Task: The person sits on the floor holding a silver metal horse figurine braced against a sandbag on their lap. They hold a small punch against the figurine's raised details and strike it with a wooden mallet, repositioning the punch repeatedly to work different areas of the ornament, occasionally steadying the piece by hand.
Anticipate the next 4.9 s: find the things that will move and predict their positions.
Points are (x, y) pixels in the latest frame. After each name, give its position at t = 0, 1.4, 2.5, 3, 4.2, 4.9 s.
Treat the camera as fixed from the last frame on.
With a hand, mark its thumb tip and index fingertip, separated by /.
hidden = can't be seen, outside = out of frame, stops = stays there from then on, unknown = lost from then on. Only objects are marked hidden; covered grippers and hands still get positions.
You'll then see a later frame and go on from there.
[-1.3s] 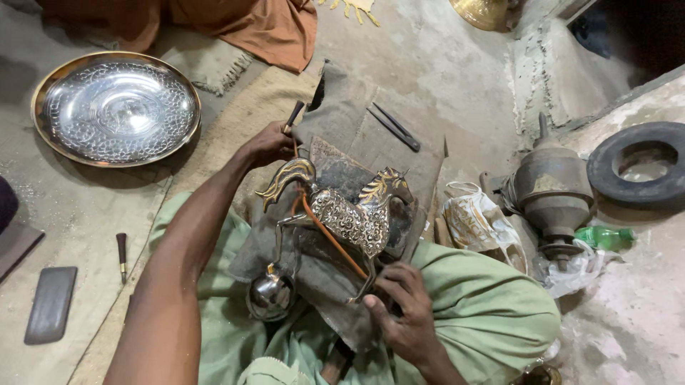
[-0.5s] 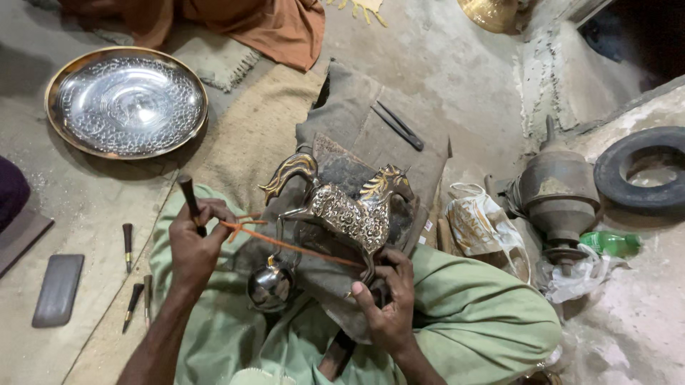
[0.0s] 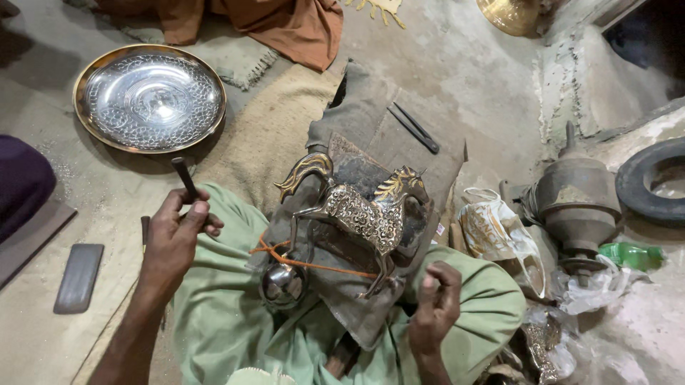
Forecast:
small dark-handled metal punch: (187, 184) (334, 169) (349, 200) (353, 199) (353, 201) (349, 196)
wooden stick mallet: hidden (516, 281) (476, 206) (493, 199) (495, 209) (496, 203)
left hand: (207, 201)/(209, 196) (332, 199)/(341, 166) (330, 216)/(356, 194) (331, 216)/(362, 192) (336, 220)/(363, 192) (340, 220)/(367, 188)
right hand: (429, 279)/(431, 271) (470, 319)/(494, 287) (483, 249)/(486, 193) (476, 243)/(487, 191) (461, 245)/(482, 209) (462, 254)/(485, 223)

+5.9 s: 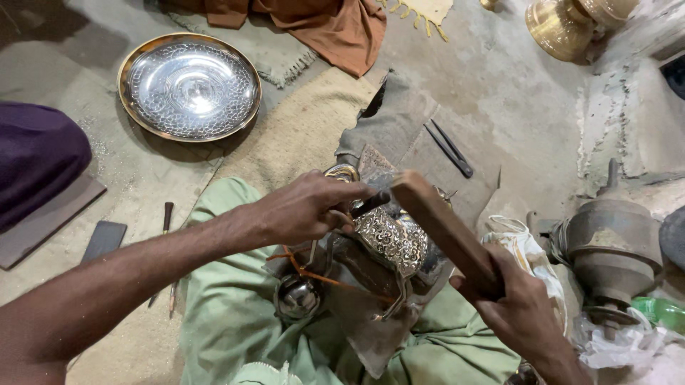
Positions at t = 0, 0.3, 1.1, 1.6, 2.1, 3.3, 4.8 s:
small dark-handled metal punch: (367, 205) (367, 204) (360, 203) (360, 199) (358, 196) (348, 186) (313, 187)
wooden stick mallet: (456, 241) (501, 232) (445, 238) (465, 228) (490, 209) (450, 192) (410, 130)
left hand: (343, 217)/(383, 195) (345, 223)/(378, 195) (337, 216)/(377, 193) (337, 219)/(373, 191) (336, 215)/(366, 189) (342, 214)/(352, 174) (319, 211)/(313, 172)
right hand: (456, 282)/(484, 253) (461, 282)/(493, 250) (451, 282)/(472, 248) (453, 272)/(475, 243) (461, 263)/(483, 229) (473, 237)/(478, 201) (456, 156)/(441, 122)

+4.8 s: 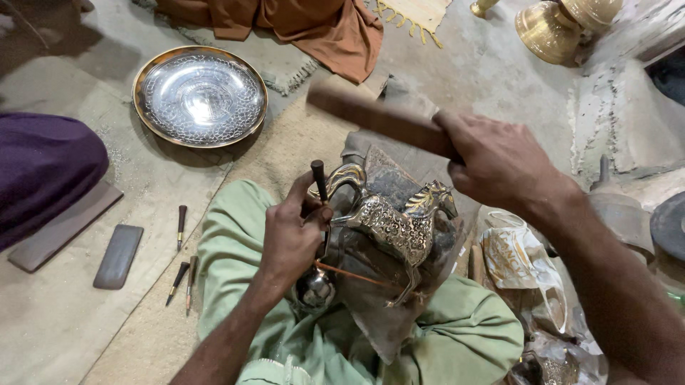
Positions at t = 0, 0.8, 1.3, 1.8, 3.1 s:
small dark-handled metal punch: (321, 187) (308, 193) (306, 198) (304, 200) (309, 208)
wooden stick mallet: (412, 130) (386, 115) (424, 141) (418, 134) (421, 145)
left hand: (328, 210)/(321, 173) (322, 214)/(305, 182) (322, 217)/(301, 184) (320, 219)/(301, 187) (324, 227)/(305, 193)
right hand: (456, 154)/(441, 123) (442, 139)/(419, 118) (445, 145)/(419, 122) (445, 145)/(413, 117) (452, 158)/(423, 127)

